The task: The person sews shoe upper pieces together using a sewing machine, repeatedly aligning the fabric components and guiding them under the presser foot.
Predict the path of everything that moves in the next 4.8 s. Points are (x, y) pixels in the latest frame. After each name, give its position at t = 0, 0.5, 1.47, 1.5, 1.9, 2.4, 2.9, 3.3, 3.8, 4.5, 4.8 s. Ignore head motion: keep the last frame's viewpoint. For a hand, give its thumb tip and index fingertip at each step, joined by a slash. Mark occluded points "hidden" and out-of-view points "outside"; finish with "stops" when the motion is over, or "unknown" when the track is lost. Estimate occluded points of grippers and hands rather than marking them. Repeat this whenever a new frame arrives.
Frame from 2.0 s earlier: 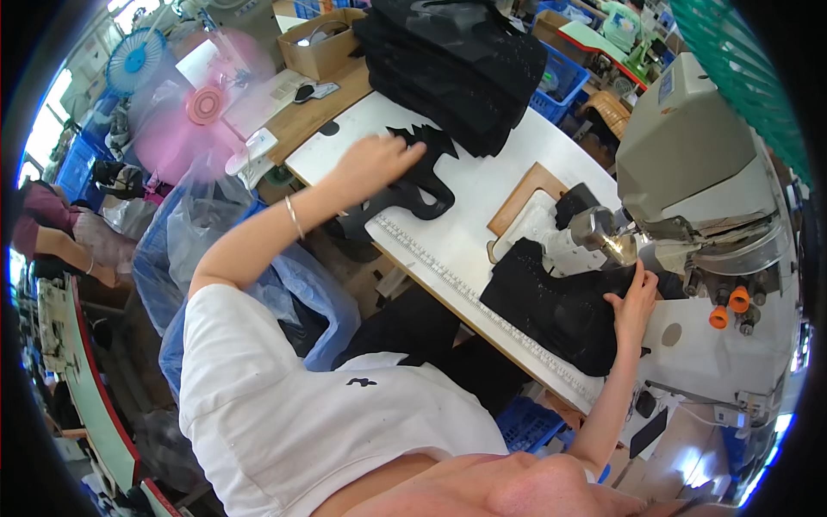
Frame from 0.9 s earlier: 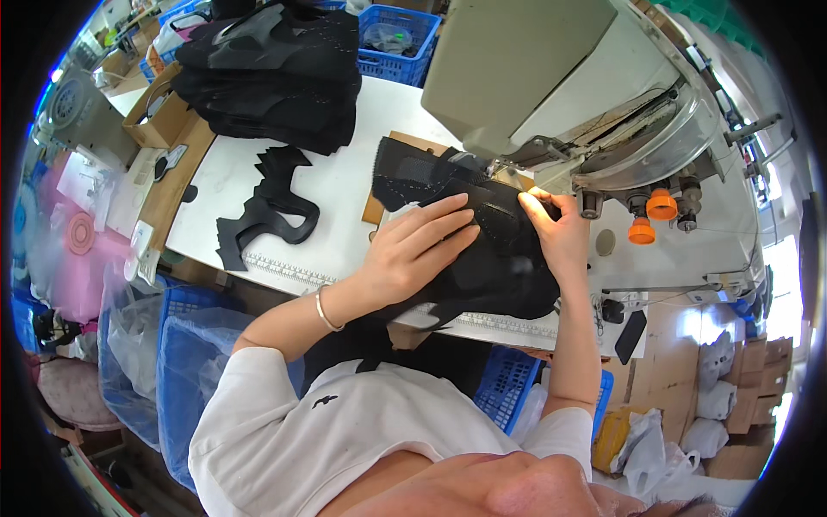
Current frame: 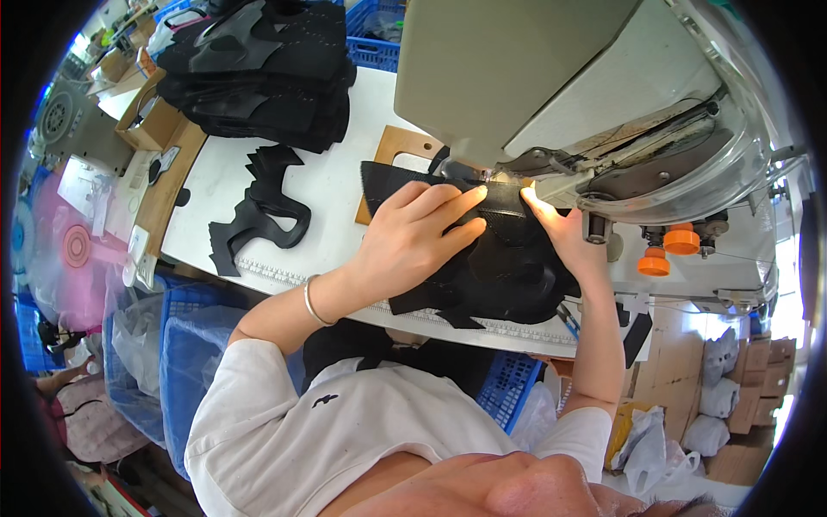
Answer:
black mesh shoe upper: (491, 239) (498, 252) (501, 234) (499, 232) (501, 231) (503, 227) (494, 234) (497, 230) (467, 227) (509, 235) (478, 238)
black jagged shoe overlay: (504, 258) (508, 252) (500, 239) (499, 237) (499, 237) (498, 233) (491, 236) (496, 234) (483, 218) (507, 261) (477, 258)
left hand: (449, 243)/(474, 222) (480, 236)/(482, 203) (464, 219)/(470, 202) (462, 218)/(468, 199) (463, 216)/(452, 183) (459, 209)/(452, 186) (462, 206)/(456, 185) (467, 208)/(461, 187) (512, 246)/(510, 217) (463, 229)/(478, 214) (448, 212)/(465, 205)
right hand: (531, 204)/(544, 189) (531, 186)/(524, 174) (527, 250)/(525, 246) (525, 247)/(525, 238) (521, 248)/(523, 256) (517, 248)/(531, 251) (519, 249)/(537, 238) (527, 242)/(537, 227) (541, 232)/(549, 208) (546, 212)/(555, 210) (525, 229)/(531, 216)

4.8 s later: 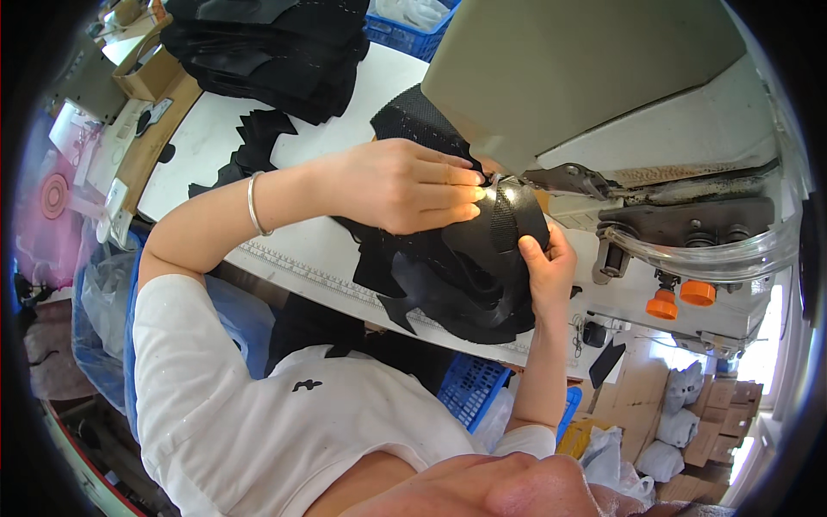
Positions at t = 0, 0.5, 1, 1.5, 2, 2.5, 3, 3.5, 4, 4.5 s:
black mesh shoe upper: (472, 239) (488, 258) (492, 267) (499, 247) (496, 243) (497, 243) (495, 241) (500, 240) (502, 230) (501, 218)
black jagged shoe overlay: (465, 258) (478, 276) (476, 281) (487, 276) (485, 271) (483, 265) (485, 254) (489, 250) (487, 233) (482, 214)
left hand: (447, 208)/(467, 203) (456, 237)/(481, 230) (463, 257)/(479, 256) (458, 254)/(480, 252) (472, 251)/(472, 244) (463, 240)/(470, 235) (464, 225)/(475, 220) (457, 228)/(496, 210) (480, 285)/(489, 203) (447, 259)/(469, 206)
right hand: (519, 236)/(526, 224) (508, 282)/(505, 278) (509, 284)/(507, 275) (508, 278)/(511, 272) (505, 278)/(505, 272) (502, 276)/(503, 270) (508, 264)/(508, 256) (509, 254)/(512, 237) (498, 247)/(502, 241) (476, 237)/(484, 232)

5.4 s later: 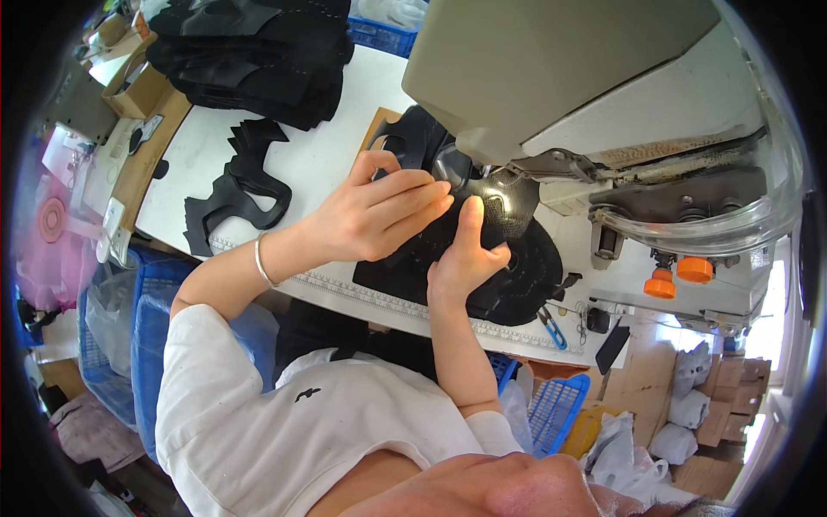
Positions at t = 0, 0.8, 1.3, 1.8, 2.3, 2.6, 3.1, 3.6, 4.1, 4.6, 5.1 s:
black mesh shoe upper: (459, 194) (464, 207) (467, 217) (475, 216) (481, 212) (482, 210) (487, 205) (485, 203) (467, 209) (474, 210) (476, 202)
black jagged shoe overlay: (455, 178) (434, 153) (406, 134) (393, 139) (385, 144) (381, 147) (381, 159) (373, 170) (383, 170) (408, 215) (409, 216)
left hand: (424, 214)/(437, 199) (451, 185)/(455, 174) (444, 201)/(462, 180) (453, 201)/(460, 186) (448, 214)/(461, 186) (433, 215)/(457, 186) (440, 227)/(467, 192) (446, 219)/(464, 198) (442, 208)/(465, 179) (419, 201)/(441, 185) (422, 205)/(446, 184)
right hand: (475, 199)/(472, 203) (489, 200)/(480, 203) (506, 192)/(498, 197) (520, 174)/(511, 187) (464, 235)/(457, 217) (451, 221)/(442, 207) (464, 223)/(456, 212) (475, 222)/(468, 212) (485, 210)/(478, 204) (432, 218)/(419, 218) (434, 217)/(423, 218)

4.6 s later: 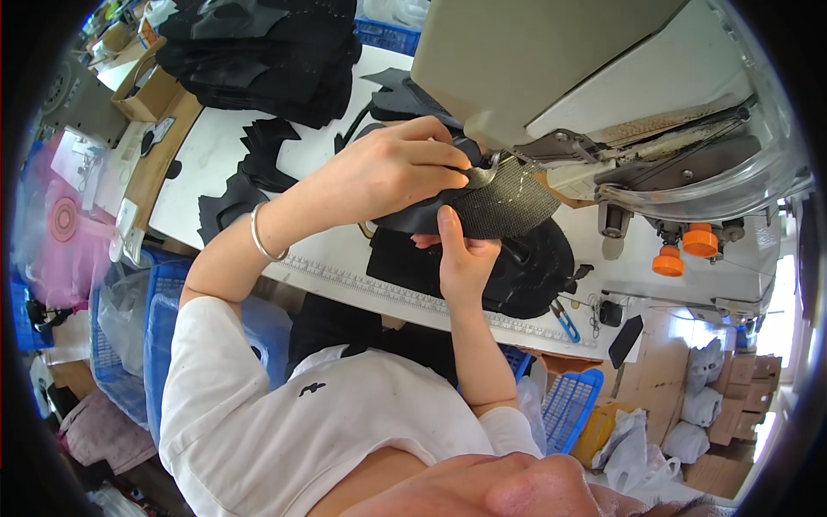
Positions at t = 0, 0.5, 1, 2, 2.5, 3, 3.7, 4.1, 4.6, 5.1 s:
black jagged shoe overlay: (420, 207) (422, 208) (444, 220) (468, 244) (480, 243) (488, 253) (488, 239) (495, 239) (501, 236) (498, 228)
left hand: (430, 192)/(452, 176) (433, 196)/(456, 176) (447, 193)/(469, 176) (429, 192)/(465, 181) (434, 215)/(476, 191) (438, 243)/(461, 230) (447, 244)/(463, 243) (455, 237)/(467, 236) (461, 215)/(472, 216) (454, 199)/(474, 196)
right hand: (444, 210)/(431, 210) (446, 209)/(435, 210) (460, 211)/(451, 217) (513, 200)/(506, 193) (537, 235)/(538, 235) (527, 256)/(532, 267) (514, 236)/(510, 235) (533, 235)/(528, 259) (540, 221)/(537, 248) (534, 215)/(535, 238)

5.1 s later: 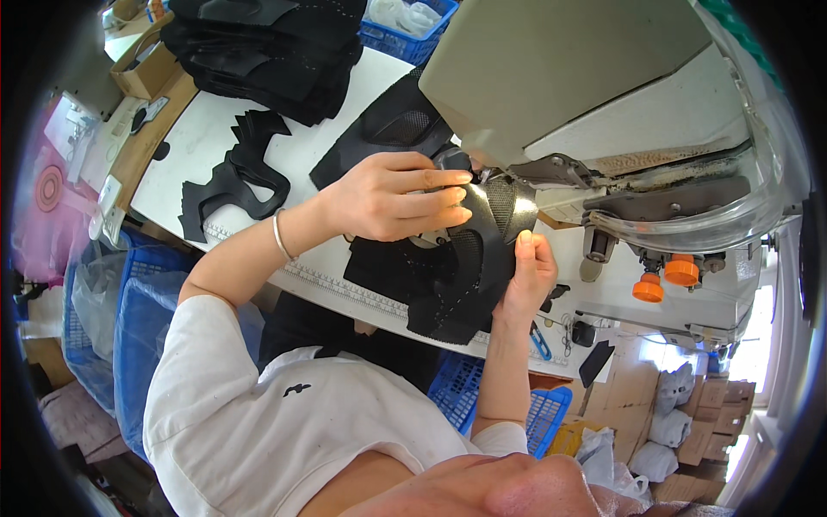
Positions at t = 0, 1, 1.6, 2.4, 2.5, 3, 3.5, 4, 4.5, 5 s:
black mesh shoe upper: (476, 213) (456, 198) (442, 181) (427, 163) (427, 157) (505, 196) (493, 187) (458, 150) (398, 184) (340, 35)
black jagged shoe overlay: (481, 243) (461, 195) (463, 194) (481, 193) (483, 191) (492, 195) (491, 187) (457, 150) (411, 218) (332, 35)
left hand: (440, 210)/(461, 209) (443, 263)/(463, 248) (454, 231)/(468, 219) (461, 221)/(467, 207) (461, 223)/(467, 208) (447, 200)/(464, 183) (446, 173)/(458, 168) (462, 125)/(484, 92) (312, 166)/(304, 116) (246, 7)/(243, 18)
right hand: (517, 233)/(515, 255) (492, 226)/(486, 256) (495, 203)/(493, 223) (517, 216)/(519, 194) (520, 221)/(523, 198) (497, 239)/(502, 205) (518, 215)/(510, 182) (503, 219)/(516, 196) (417, 240)/(415, 225) (459, 257)/(458, 232)

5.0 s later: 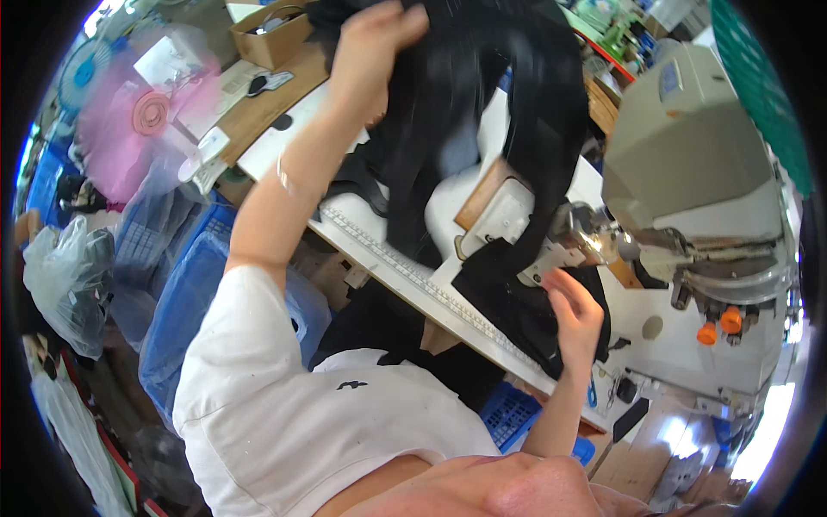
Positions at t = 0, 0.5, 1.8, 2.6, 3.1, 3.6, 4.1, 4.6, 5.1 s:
black mesh shoe upper: (491, 71) (430, 37) stops
black jagged shoe overlay: (491, 71) (430, 20) stops
black mesh shoe upper: (530, 310) (544, 316) (571, 282) (568, 280) (572, 294) (570, 297) (577, 286) (580, 270) (575, 271)
black jagged shoe overlay: (355, 174) (355, 174) (570, 303) (554, 304) (570, 308) (567, 306) (573, 295) (569, 284) (567, 277)
left hand: (423, 18)/(419, 28) (382, 76)/(393, 64) (550, 283)/(571, 275) (549, 275)/(574, 263) (573, 285)/(586, 257) (571, 283)/(585, 256) (565, 258)/(584, 247) (566, 259)/(566, 228) (567, 251)/(568, 226)
right hand: (551, 294)/(554, 272) (583, 307)/(609, 285) (609, 266)/(614, 265) (611, 272)/(615, 267) (618, 260)/(618, 249) (621, 269)/(628, 256) (619, 318)/(623, 304) (604, 331)/(602, 311) (591, 299)/(590, 302)

